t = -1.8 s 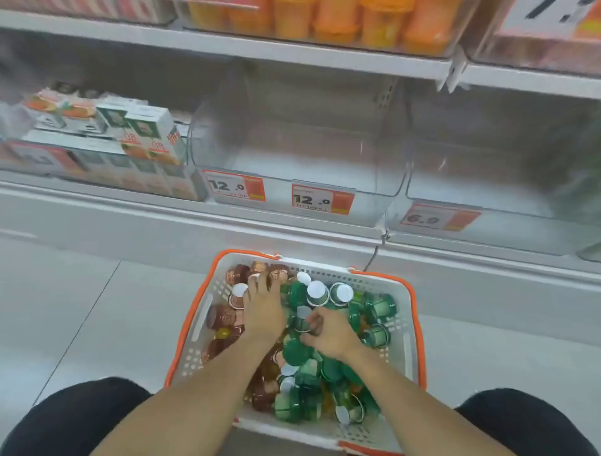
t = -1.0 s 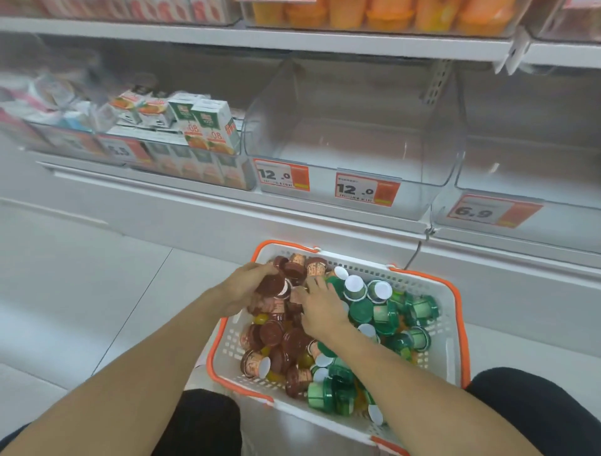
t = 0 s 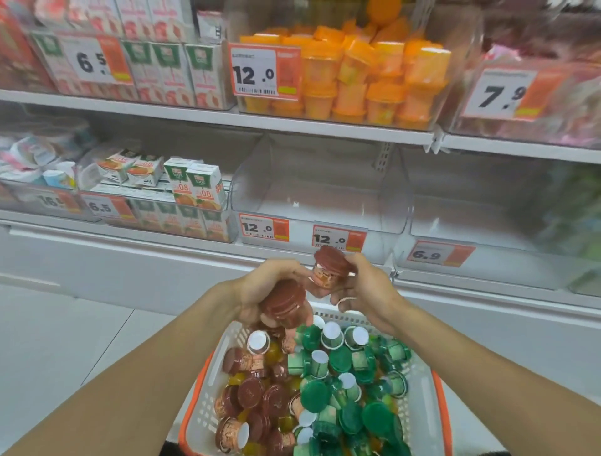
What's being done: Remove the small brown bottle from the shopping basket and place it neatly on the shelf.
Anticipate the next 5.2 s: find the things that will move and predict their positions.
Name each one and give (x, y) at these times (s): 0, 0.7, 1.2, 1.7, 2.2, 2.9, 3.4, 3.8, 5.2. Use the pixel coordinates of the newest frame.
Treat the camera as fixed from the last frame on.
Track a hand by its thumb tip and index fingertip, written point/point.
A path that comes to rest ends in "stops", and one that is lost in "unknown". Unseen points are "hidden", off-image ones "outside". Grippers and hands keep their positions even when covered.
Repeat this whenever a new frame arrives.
small brown bottle: (329, 267) (337, 231) (296, 192) (257, 214) (250, 211) hidden hidden hidden hidden
small brown bottle: (285, 302) (311, 276) (277, 248) (259, 254) (255, 233) (273, 208) (268, 198) (267, 197) (265, 206)
left hand: (315, 280)/(320, 300) (337, 237)/(333, 250) (274, 217)/(285, 233) (252, 225)/(262, 237) (248, 214)/(261, 224) (288, 215)/(258, 197) (271, 208)/(252, 191) (253, 225)/(251, 209) unknown
right hand: (345, 257)/(324, 277) (348, 228)/(336, 220) (299, 179)/(297, 183) (260, 216)/(266, 222) (261, 189)/(272, 199) (269, 193)/(268, 203) (273, 187)/(275, 190) (260, 196)/(269, 191) (256, 352)/(250, 322)

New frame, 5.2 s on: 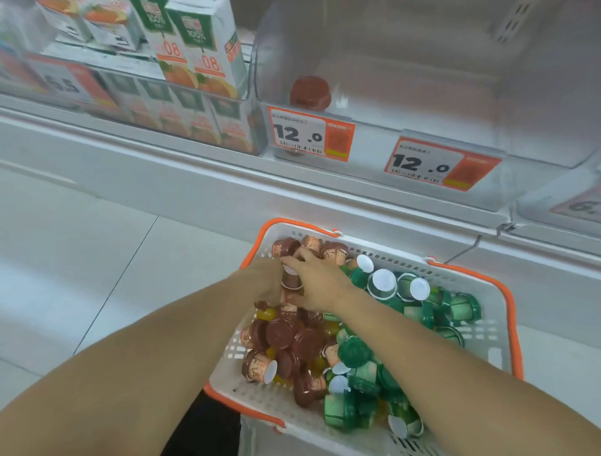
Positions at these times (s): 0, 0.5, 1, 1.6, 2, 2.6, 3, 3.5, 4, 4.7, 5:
small brown bottle: (292, 277) (290, 280) (340, 244) (422, 223) (407, 214) (387, 53) (348, 64) (322, 61) (322, 68) stops
small brown bottle: hidden hidden (296, 280) (377, 255) (357, 250) (308, 154) (305, 160) (305, 173) (295, 131) (362, 77) (375, 30)
right hand: (287, 294)/(281, 258) (298, 285)/(295, 277) (353, 230)/(331, 242) (428, 210)/(404, 221) (426, 168)/(381, 204) (404, 48)/(386, 59) (352, 60)/(352, 65) (327, 52)/(336, 64) (337, 29)/(346, 46) (388, 62)/(374, 75) (388, 31)/(383, 39)

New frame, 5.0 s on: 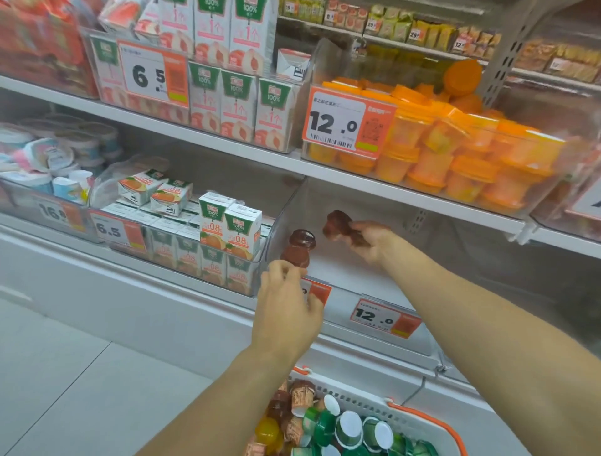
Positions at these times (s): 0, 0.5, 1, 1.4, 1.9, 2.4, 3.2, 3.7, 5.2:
small brown bottle: (338, 226) (308, 225) stops
small brown bottle: hidden hidden hidden hidden outside (272, 437) (347, 308) (347, 283) (318, 292)
small brown bottle: hidden hidden hidden hidden outside (235, 409) (324, 367) (322, 334) (328, 240)
left hand: (311, 289)/(306, 266) (307, 285)/(305, 272) (302, 306)/(302, 310) outside/(242, 440) outside (244, 404)/(248, 392) (343, 318)/(336, 318) (331, 291)/(328, 301) (293, 299)/(300, 305)
right hand: (346, 228)/(343, 230) (314, 227)/(317, 230) (323, 225)/(325, 232) (292, 431)/(290, 430) outside (270, 450)/(286, 434) (362, 301)/(339, 320) (357, 273)/(350, 288) (340, 236)/(339, 241)

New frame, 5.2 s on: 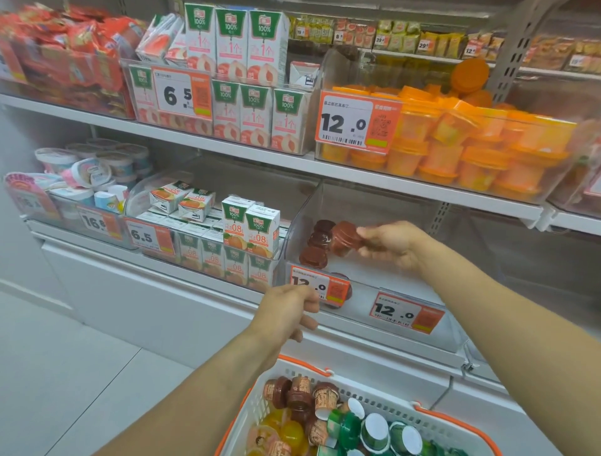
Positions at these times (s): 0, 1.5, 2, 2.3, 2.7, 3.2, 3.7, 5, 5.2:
small brown bottle: (345, 238) (342, 265) stops
small brown bottle: hidden outside outside (305, 370) (363, 292) (359, 293) (364, 275) (347, 251) (346, 248)
small brown bottle: hidden outside outside (269, 370) (334, 363) (351, 327) (344, 298) (317, 299) (335, 290)
left hand: (312, 292)/(319, 299) outside outside (298, 366)/(286, 355) (365, 326)/(367, 359) (381, 302)/(369, 308) (374, 298)/(349, 289) (316, 281)/(326, 286) (329, 256)/(354, 282)
right hand: (356, 233)/(355, 239) outside outside (314, 358)/(300, 368) (406, 292)/(364, 288) (407, 277)/(374, 281) (388, 271)/(380, 265) (339, 257)/(335, 255) (337, 269)/(321, 268)

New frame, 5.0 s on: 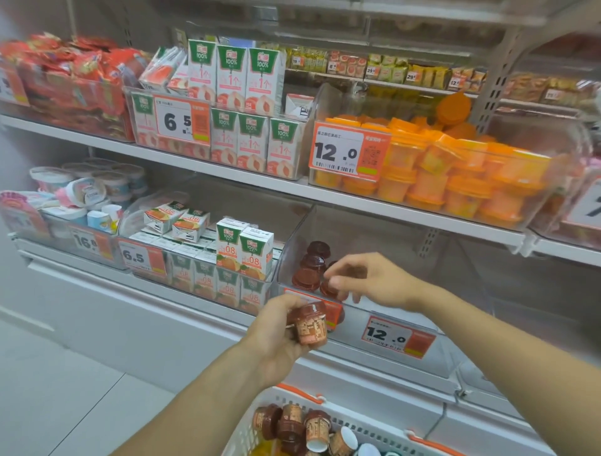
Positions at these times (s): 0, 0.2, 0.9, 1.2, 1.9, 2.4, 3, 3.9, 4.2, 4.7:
small brown bottle: (310, 322) (327, 315) (332, 297) (347, 261) (341, 255) stops
small brown bottle: hidden hidden hidden hidden hidden hidden outside (322, 385) (355, 356) (357, 367)
small brown bottle: outside outside outside outside outside outside outside (276, 409) (314, 404) (318, 383)
left hand: (309, 305)/(319, 310) (322, 280)/(346, 306) (314, 296)/(338, 318) (313, 307)/(334, 329) (323, 319)/(333, 336) (311, 343)/(316, 361) outside (302, 388)/(297, 408) (358, 364)/(344, 360) (361, 362)/(358, 346)
right hand: (332, 280)/(328, 278) (330, 292)/(314, 291) (341, 287)/(329, 277) (345, 243)/(353, 259) (331, 256)/(341, 252) (341, 258)/(339, 260) outside (332, 376)/(326, 383) (364, 354)/(334, 358) (363, 332)/(347, 336)

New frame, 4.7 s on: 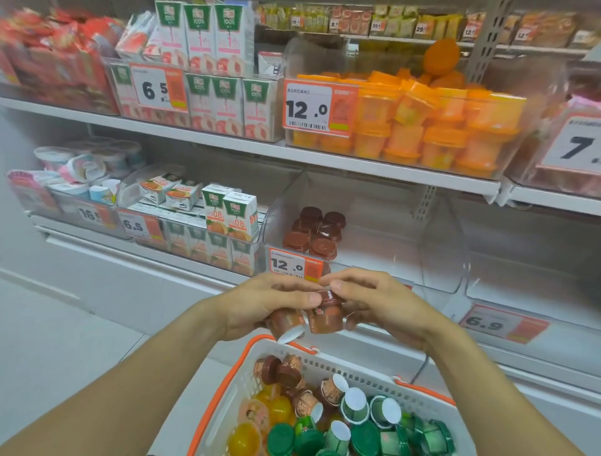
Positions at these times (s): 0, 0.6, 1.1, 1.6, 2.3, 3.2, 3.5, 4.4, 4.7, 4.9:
small brown bottle: (326, 311) (321, 233) (312, 200) stops
small brown bottle: (286, 323) (281, 286) (279, 278) (277, 270) (314, 238) (339, 206) stops
small brown bottle: (267, 369) (267, 369) (267, 369) (267, 369) (267, 369) (267, 369) (267, 369) (272, 365) (264, 375) (266, 384)
left hand: (326, 304)/(329, 293) (289, 249)/(301, 268) (283, 255)/(284, 263) (291, 244)/(289, 253) (281, 230)/(302, 247) (298, 270)/(306, 278) (294, 308)/(295, 316) (269, 370)/(267, 357) (271, 377)/(270, 381) (272, 365)/(261, 373)
right hand: (330, 279)/(319, 285) (332, 217)/(324, 227) (311, 193)/(314, 191) (306, 191)/(304, 194) (316, 225)/(316, 225) (338, 205)/(335, 199) (329, 225)/(320, 224) (293, 380)/(295, 364) (295, 371)/(290, 358) (292, 358)/(295, 356)

